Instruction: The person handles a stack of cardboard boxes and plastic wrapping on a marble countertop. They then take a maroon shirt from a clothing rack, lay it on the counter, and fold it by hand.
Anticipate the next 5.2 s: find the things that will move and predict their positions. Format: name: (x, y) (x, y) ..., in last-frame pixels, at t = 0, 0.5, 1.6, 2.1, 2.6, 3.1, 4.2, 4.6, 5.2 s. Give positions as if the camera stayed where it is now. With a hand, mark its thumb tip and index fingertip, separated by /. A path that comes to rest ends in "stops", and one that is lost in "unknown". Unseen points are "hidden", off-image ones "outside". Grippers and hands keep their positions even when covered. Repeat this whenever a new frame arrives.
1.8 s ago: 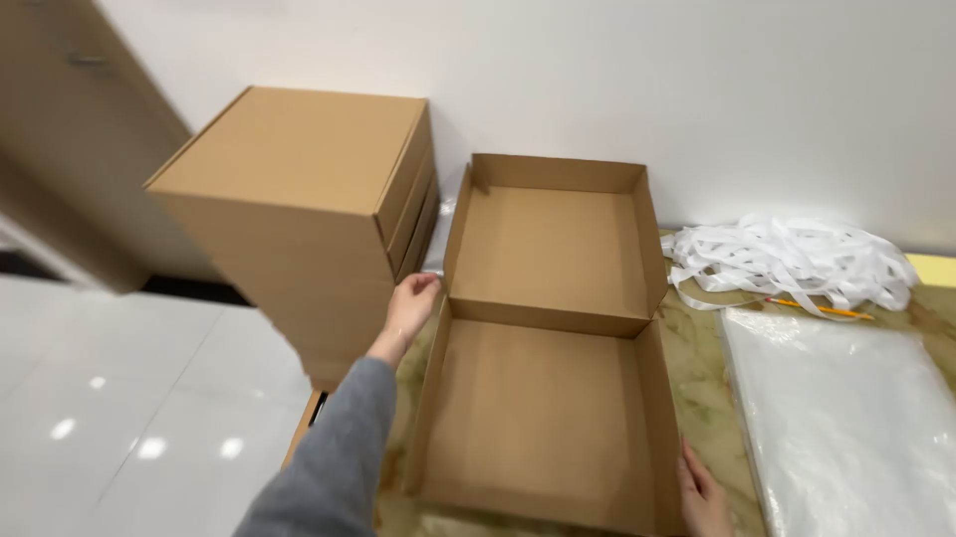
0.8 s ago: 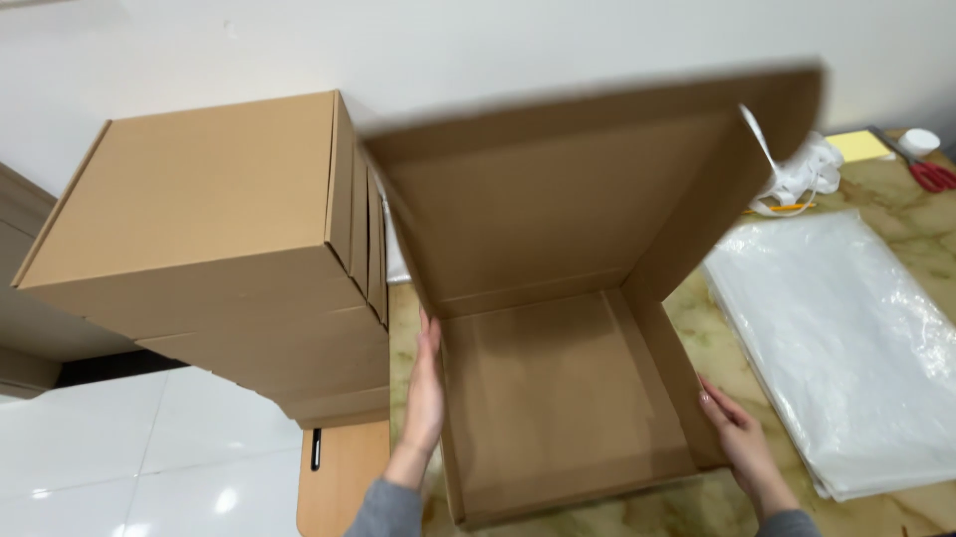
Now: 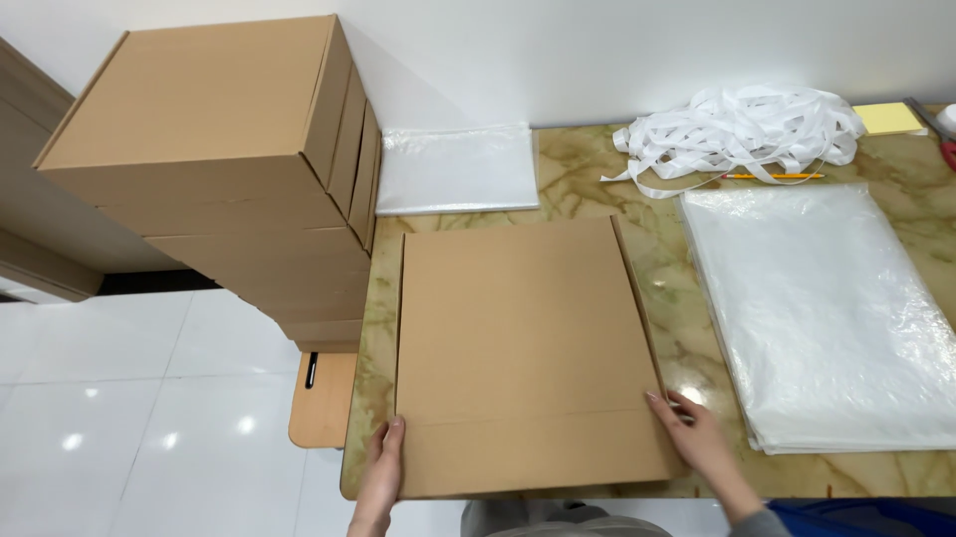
brown cardboard mailer box: (526, 358) (535, 321) (535, 291) (531, 315) (544, 365) (541, 334) (243, 151) (236, 118) (239, 72)
left hand: (396, 418)/(388, 422) (332, 413)/(374, 375) (317, 259)/(346, 235) (347, 350)/(323, 290) (403, 519)/(365, 465) (443, 457)/(430, 443) outside outside/(18, 196) (25, 131)/(50, 145)
right hand: (651, 396)/(664, 393) (753, 355)/(705, 336) (780, 201)/(704, 202) (739, 304)/(738, 237) (741, 379)/(710, 349) (689, 384)/(678, 370) (360, 202)/(371, 206) (282, 148)/(330, 154) (279, 100)/(314, 117)

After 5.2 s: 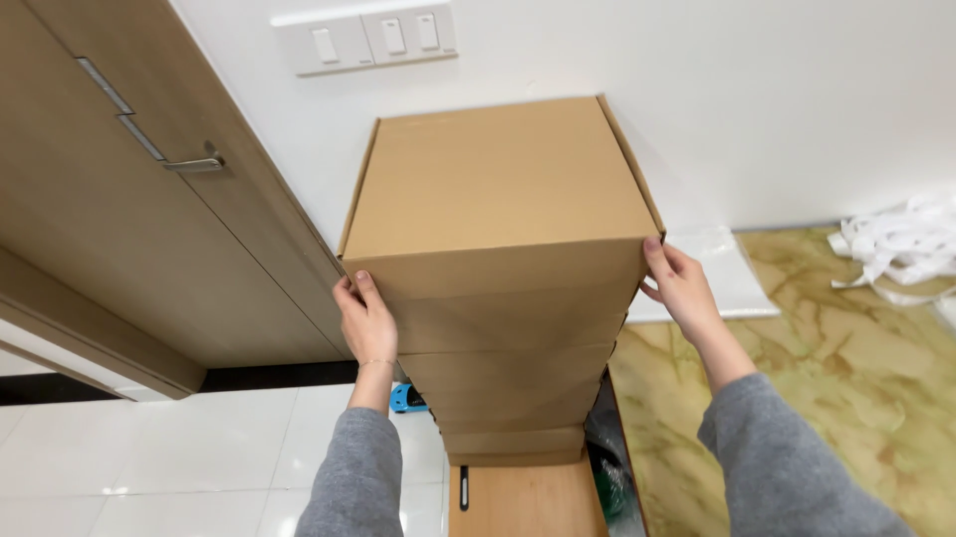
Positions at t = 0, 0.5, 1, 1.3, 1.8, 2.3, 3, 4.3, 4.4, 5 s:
left hand: (360, 269)/(352, 277) (443, 340)/(401, 344) (840, 513)/(806, 471) outside outside outside outside outside outside outside/(937, 451)
right hand: (644, 233)/(639, 243) (694, 338)/(685, 322) outside outside outside outside outside outside outside outside

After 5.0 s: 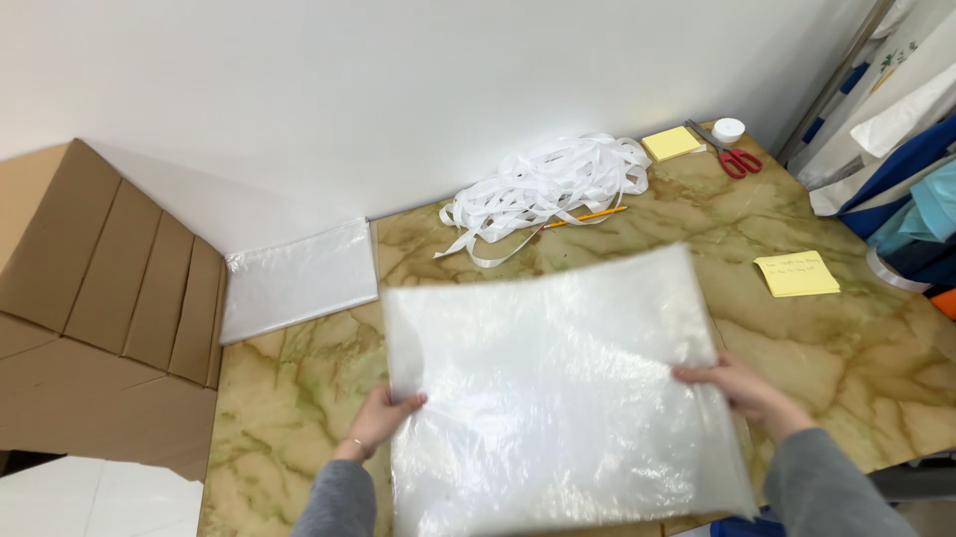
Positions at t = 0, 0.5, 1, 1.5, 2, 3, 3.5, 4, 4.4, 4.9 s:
stack of large clear plastic bags: (556, 395) (565, 428) (601, 391) (591, 385) (592, 364) (415, 356) (318, 327) (282, 275) (299, 282) (294, 275)
left hand: (425, 396)/(420, 399) (475, 389)/(455, 386) (692, 409)/(651, 387) (525, 407)/(512, 401) (532, 400)/(519, 381) (301, 400)/(310, 408) (221, 343)/(233, 345) (265, 313)/(267, 323) (274, 330)/(283, 336) (251, 317)/(266, 328)
right hand: (674, 376)/(683, 362) (639, 405)/(646, 403) (670, 365)/(640, 387) (630, 385)/(622, 378) (649, 425)/(641, 405) (546, 307)/(535, 290) (410, 287)/(419, 265) (396, 258)/(406, 251) (376, 285)/(389, 277) (374, 288)/(393, 269)

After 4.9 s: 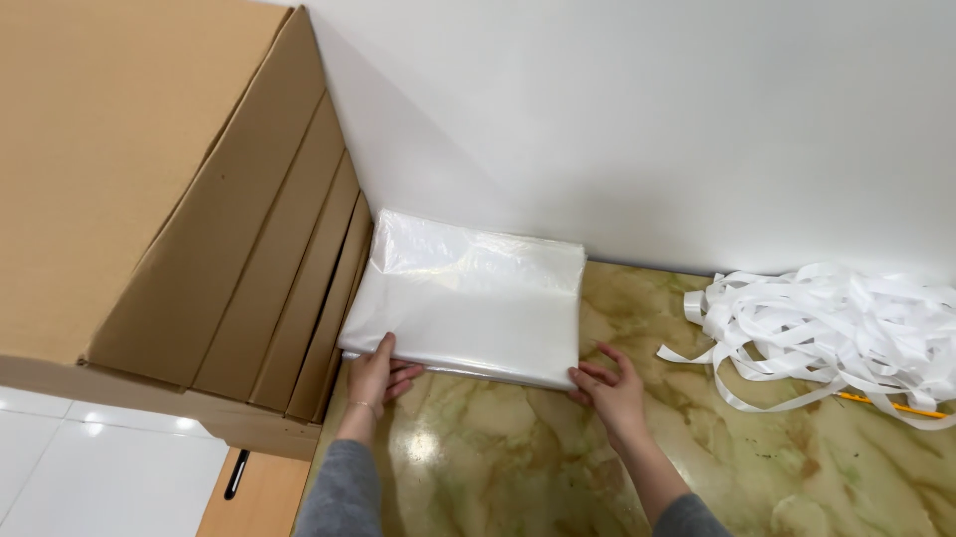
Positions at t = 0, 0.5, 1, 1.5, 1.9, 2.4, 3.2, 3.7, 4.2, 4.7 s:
left hand: (394, 334)/(403, 352) (435, 394)/(451, 412) (549, 511)/(552, 505) outside outside outside outside outside outside unknown
right hand: (573, 371)/(597, 347) (623, 429)/(634, 410) outside outside outside outside outside unknown

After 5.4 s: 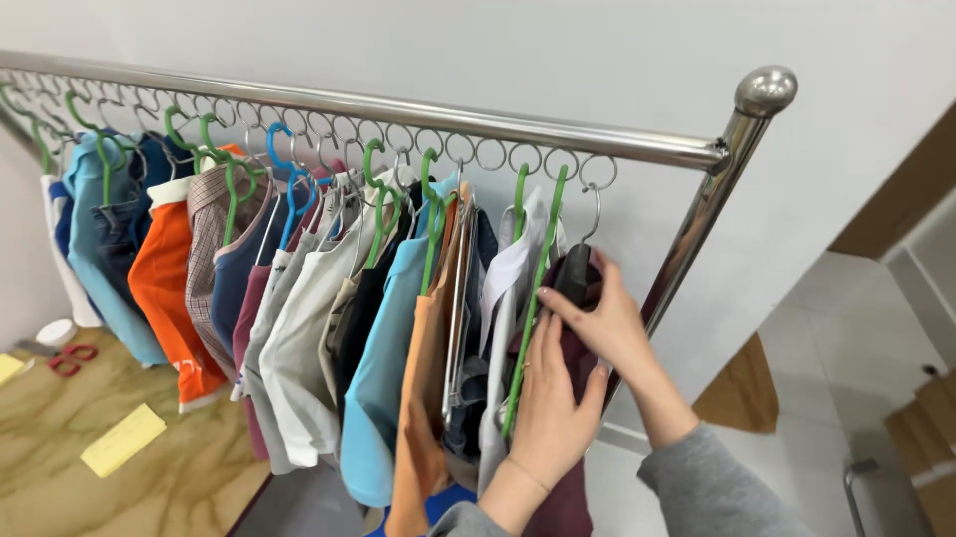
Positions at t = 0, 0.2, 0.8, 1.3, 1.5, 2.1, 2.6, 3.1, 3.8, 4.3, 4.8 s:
maroon button-up shirt: (575, 395) (571, 393) (617, 458) outside outside outside outside outside outside outside outside
black clothes hanger: (574, 273) (575, 270) (609, 315) (594, 467) (578, 502) (627, 492) (636, 403) (561, 322) stops
left hand: (598, 370)/(557, 315) (602, 366)/(557, 314) (661, 485)/(627, 437) outside outside outside outside (516, 510)/(505, 532) outside outside outside
right hand: (544, 291)/(596, 250) (551, 292)/(587, 245) (595, 344)/(628, 287) (576, 529)/(605, 446) outside/(597, 476) (559, 494)/(560, 507) (611, 379)/(622, 333) (554, 282)/(583, 232) outside outside outside

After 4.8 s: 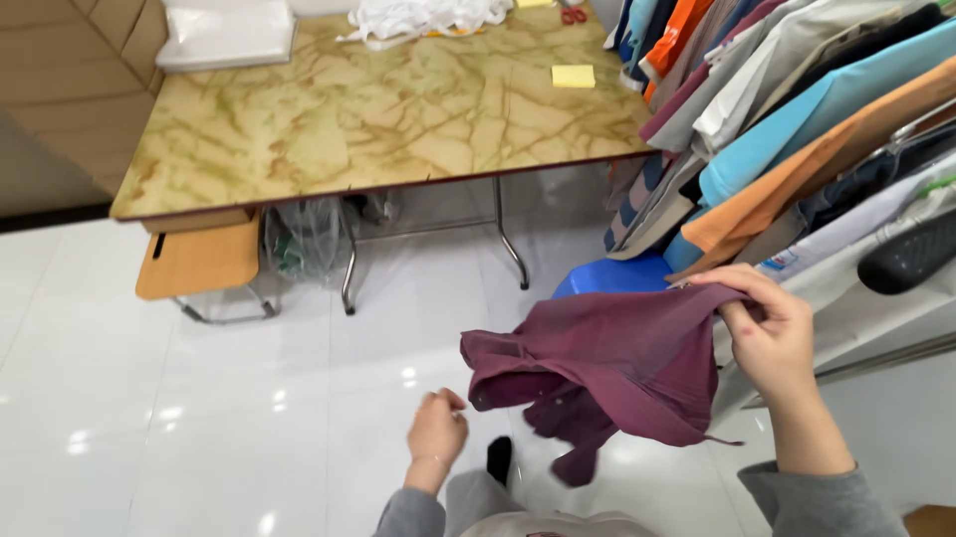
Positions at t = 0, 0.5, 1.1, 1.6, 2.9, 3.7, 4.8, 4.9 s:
maroon button-up shirt: (612, 365) (666, 395) (445, 379) (296, 332) (319, 246) (370, 95) (384, 137) (384, 142)
left hand: (452, 418)/(462, 408) (478, 431)/(490, 412) (262, 306)/(288, 305) (144, 190)/(182, 200) (74, 165)/(88, 162) (242, 37)/(241, 44) (290, 170)/(282, 172) (293, 192)/(287, 198)
right hand: (719, 292)/(693, 286) (827, 322)/(800, 296) (650, 320)/(648, 324) (405, 410)/(409, 360) (517, 104)/(521, 106) (452, 18)/(455, 13) (474, 122)/(485, 123) (463, 140)/(480, 148)

